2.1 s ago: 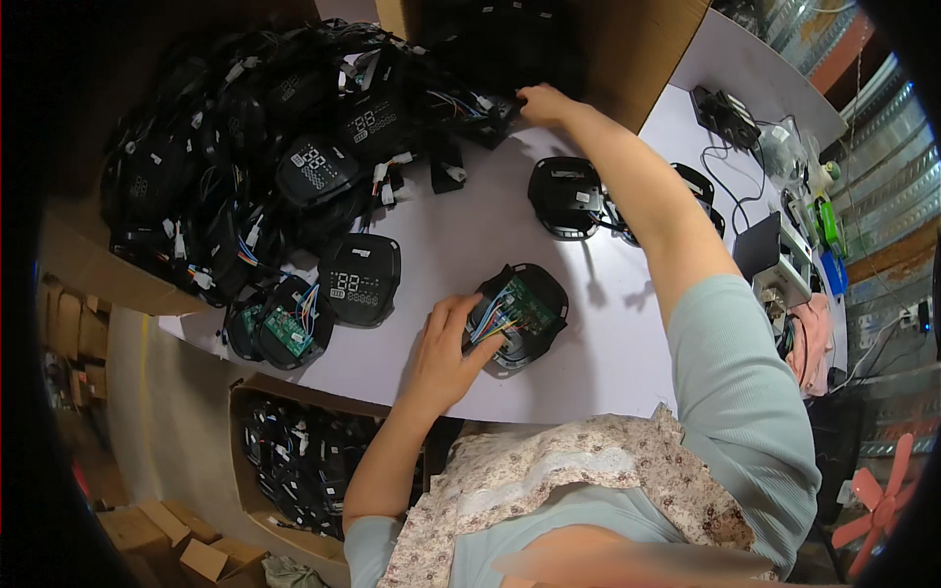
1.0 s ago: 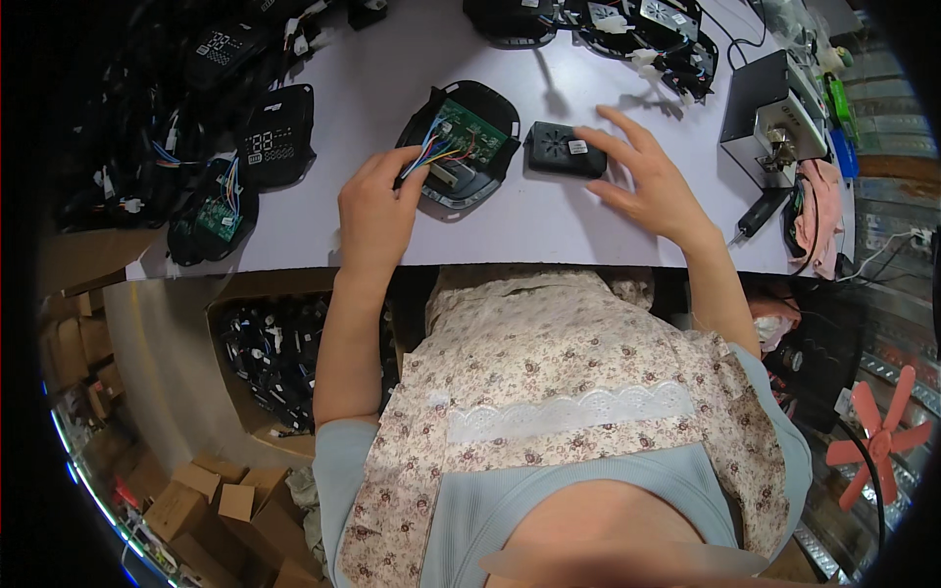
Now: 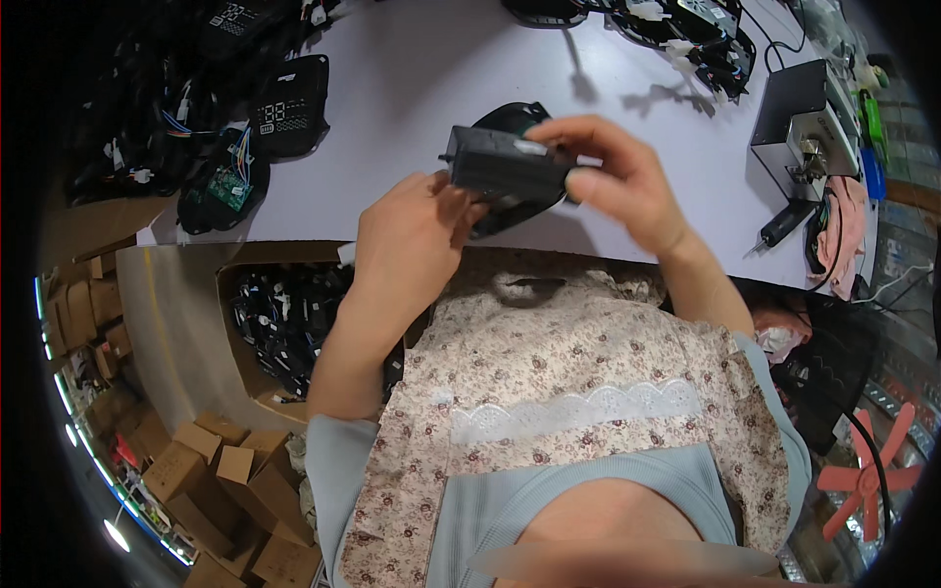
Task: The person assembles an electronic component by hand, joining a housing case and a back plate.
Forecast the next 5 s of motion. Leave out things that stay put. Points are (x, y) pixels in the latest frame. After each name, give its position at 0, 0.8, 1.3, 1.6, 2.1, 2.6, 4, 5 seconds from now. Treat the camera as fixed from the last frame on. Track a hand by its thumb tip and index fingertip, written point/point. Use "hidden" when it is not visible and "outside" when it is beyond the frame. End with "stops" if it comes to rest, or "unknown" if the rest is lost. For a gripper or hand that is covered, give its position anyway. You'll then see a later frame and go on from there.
black display housing with wire harness: (507, 165) (512, 147) (507, 153) (513, 149) (516, 146) (514, 143) (537, 148) (526, 154)
black vented back plate: (509, 163) (498, 124) (489, 149) (492, 152) (496, 151) (499, 148) (532, 163) (521, 168)
left hand: (461, 203)/(457, 197) (476, 177)/(477, 157) (485, 199)/(478, 188) (487, 202)/(483, 173) (454, 204)/(473, 166) (513, 226)/(489, 154) (499, 196)/(502, 100) (499, 184)/(482, 127)
right hand: (568, 179)/(532, 130) (515, 170)/(530, 119) (509, 193)/(504, 148) (514, 196)/(508, 151) (518, 194)/(510, 153) (525, 187)/(511, 139) (573, 206)/(549, 160) (563, 165)/(587, 115)

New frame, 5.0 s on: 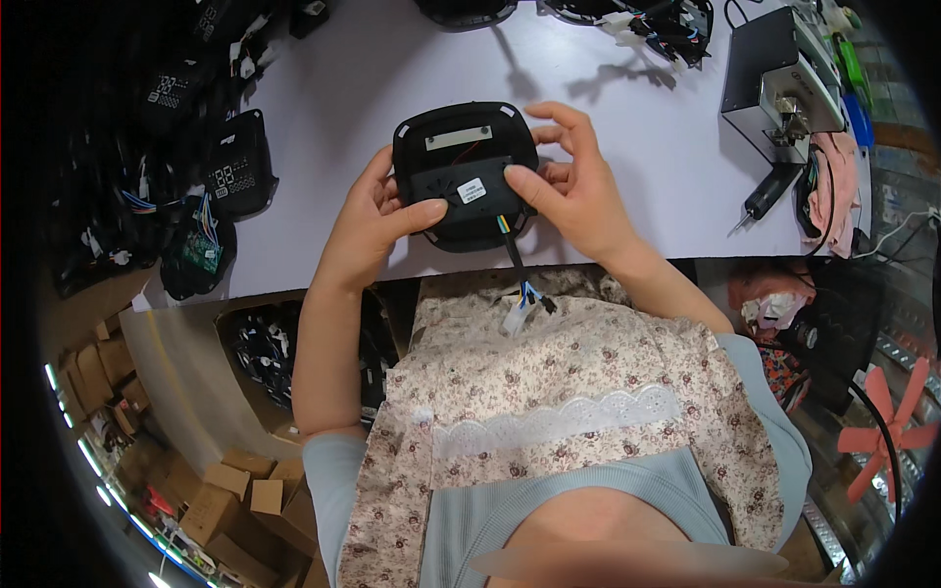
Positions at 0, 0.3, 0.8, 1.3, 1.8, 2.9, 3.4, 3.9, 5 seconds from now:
black display housing with wire harness: (465, 175) (456, 178) (460, 178) (462, 170) (404, 48) outside stops
black vented back plate: (462, 191) (461, 199) (468, 201) (469, 191) (408, 53) outside outside outside hidden
black display housing with wire harness: hidden hidden hidden hidden hidden (283, 12) (376, 112) (392, 167) (411, 186)
left hand: (446, 209)/(425, 147) (446, 224)/(422, 152) (451, 225)/(423, 150) (452, 218)/(424, 148) (387, 75)/(370, 41) outside (392, 172)/(387, 142) (365, 182)/(334, 150) (410, 239)/(424, 200)
right hand: (509, 176)/(529, 114) (505, 202)/(513, 164) (497, 200)/(497, 160) (502, 192)/(519, 137) (509, 144)/(532, 77) (527, 132)/(509, 111) outside unknown

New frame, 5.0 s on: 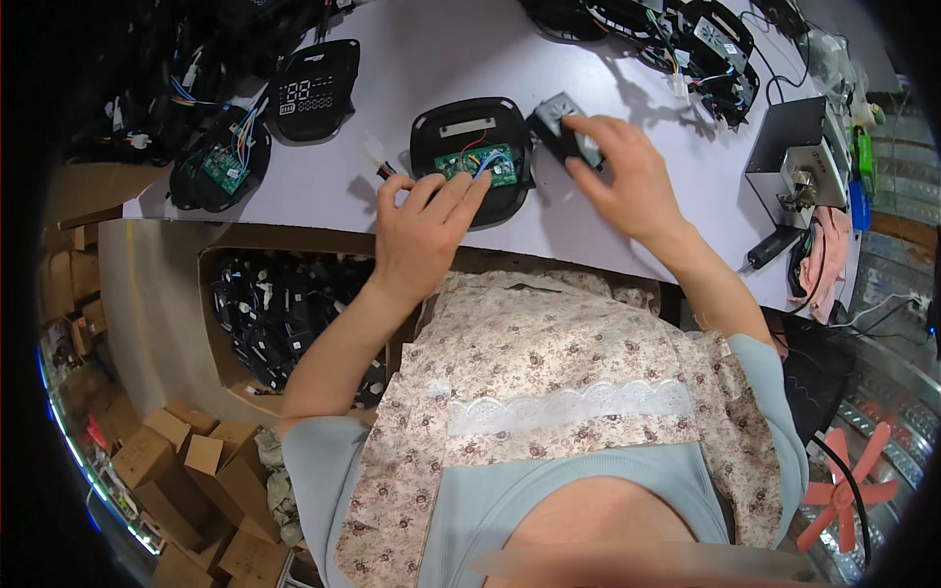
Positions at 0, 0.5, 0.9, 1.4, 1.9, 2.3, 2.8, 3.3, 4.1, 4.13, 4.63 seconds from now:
black display housing with wire harness: (470, 160) (425, 165) (463, 172) (477, 159) (481, 160) (480, 164) (484, 165) (503, 172) (528, 180) (528, 180) (517, 182)
black vented back plate: (568, 134) (474, 137) (435, 137) (450, 151) (462, 151) (462, 167) (474, 163) (503, 168) (525, 197) stops
left hand: (453, 210)/(479, 177) (429, 191)/(427, 162) (456, 201)/(458, 187) (454, 212)/(443, 205) (461, 210)/(456, 200) (467, 218)/(457, 207) (460, 242)/(436, 139) (496, 248)/(466, 135) (489, 232)/(485, 152) (490, 232)/(485, 151) (490, 217)/(462, 130)
right hand: (575, 166)/(569, 118) (496, 170)/(491, 123) (470, 160)/(460, 115) (480, 192)/(477, 145) (479, 201)/(480, 153) (489, 208)/(474, 168) (504, 200)/(482, 158) (536, 206)/(511, 160) (569, 219)/(528, 183) (569, 219)/(528, 184) (574, 194)/(578, 135)

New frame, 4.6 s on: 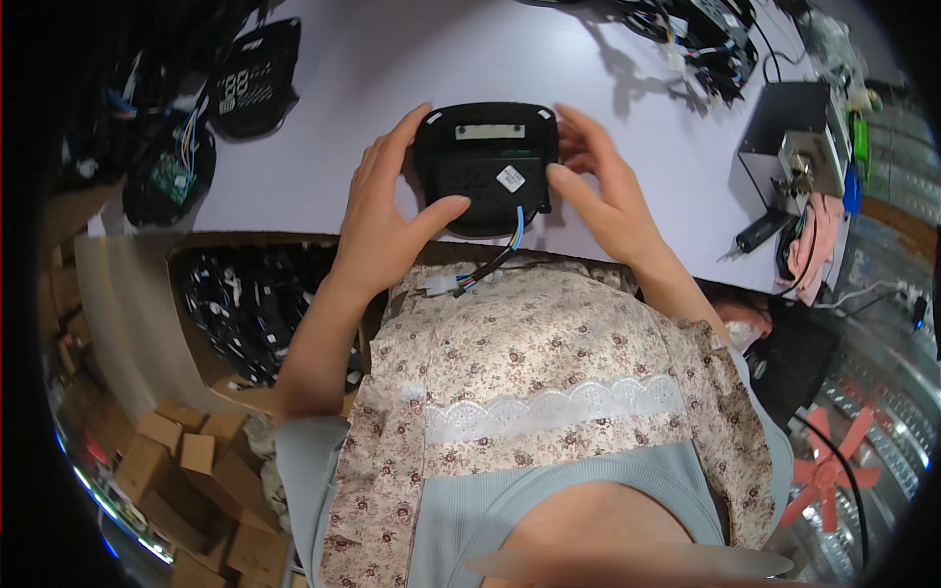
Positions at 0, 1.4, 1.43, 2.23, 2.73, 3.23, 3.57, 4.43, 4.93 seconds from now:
black display housing with wire harness: (487, 166) outside outside outside stops
black vented back plate: (493, 182) outside outside outside outside outside outside hidden hidden
black display housing with wire harness: (254, 79) (254, 79) (254, 79) (254, 79) (243, 81) (313, 113) (364, 127) stops
black vented back plate: hidden hidden hidden hidden hidden (529, 114) (567, 118) (580, 132) (379, 130)
left hand: (457, 205)/(423, 109) outside outside outside (277, 89)/(236, 57) (292, 144)/(277, 117) (333, 128)/(281, 101) (399, 69)/(381, 60) (358, 176)/(349, 173)
right hand: (551, 178)/(557, 111) (526, 169)/(525, 119) (528, 168)/(528, 117) outside unknown

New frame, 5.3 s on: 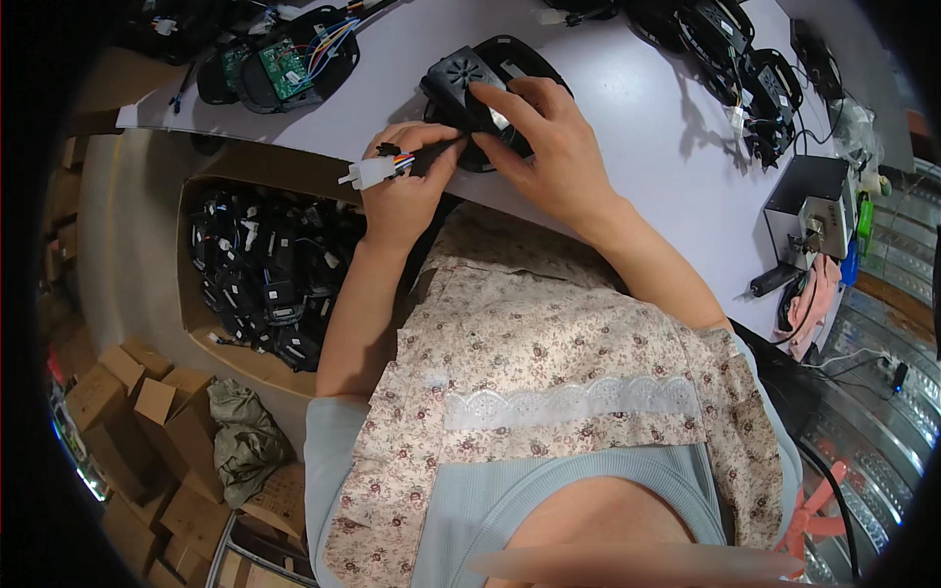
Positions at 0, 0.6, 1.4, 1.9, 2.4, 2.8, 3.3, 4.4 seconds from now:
black display housing with wire harness: (500, 103) (511, 108) (517, 110) (515, 124) (521, 126) (526, 120) (540, 119) outside
black vented back plate: (475, 96) (496, 95) (492, 108) (494, 139) (509, 151) (518, 138) (528, 131) outside
left hand: (454, 145)/(446, 134) (469, 145)/(456, 133) (491, 151)/(479, 139) (488, 186)/(493, 88) (496, 193)/(482, 78) (506, 152)/(468, 83) (493, 129)/(463, 89) outside
right hand: (485, 141)/(479, 91) (494, 150)/(498, 101) (497, 161)/(493, 110) (504, 179)/(483, 124) (532, 187)/(511, 142) (538, 176)/(519, 132) (537, 176)/(528, 129) (641, 121)/(652, 81)

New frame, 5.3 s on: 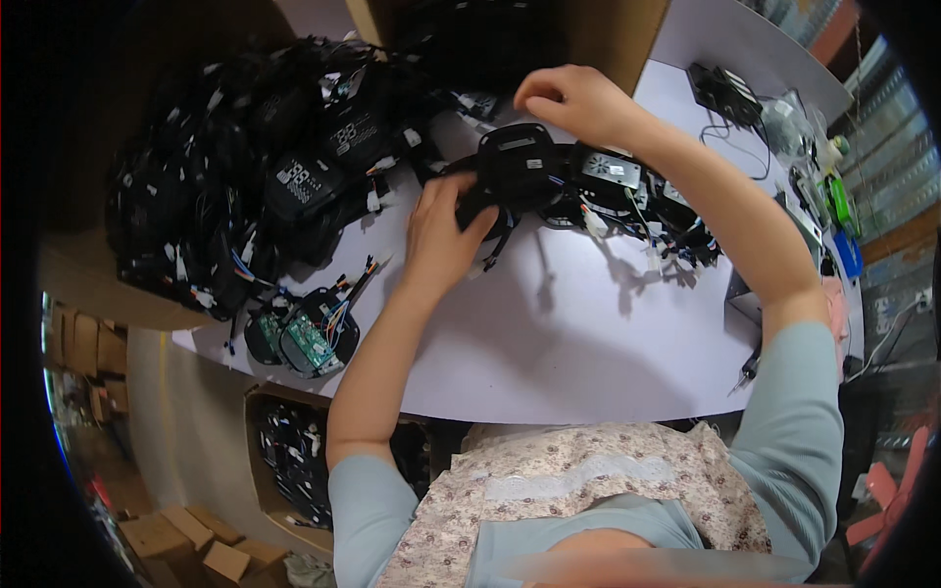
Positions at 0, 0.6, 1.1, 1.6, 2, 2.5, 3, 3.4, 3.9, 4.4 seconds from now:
black display housing with wire harness: (318, 335) (367, 310) (377, 299) (394, 345) (435, 346) (430, 354) (427, 365) (426, 366) (435, 370) (453, 362)
black vented back plate: hidden hidden (488, 152) (556, 325) (552, 330) (448, 346) (449, 348) (449, 349) stops
left hand: (487, 216)/(466, 184) (372, 330)/(334, 307) (431, 293)/(418, 266) (425, 334)/(420, 325) (422, 349)/(413, 343) (427, 361)/(421, 355) (431, 371)/(424, 366) (435, 380)/(429, 374) (439, 384)/(431, 379) (462, 399)/(442, 379)
right hand: (532, 112)/(521, 106) (493, 71)/(490, 55) (505, 133)/(485, 130) (563, 313)/(560, 276) (538, 358)/(538, 304) (459, 377)/(413, 319) (465, 371)/(412, 323) (465, 373)/(413, 328) (469, 381)/(411, 340) (464, 391)/(424, 360)

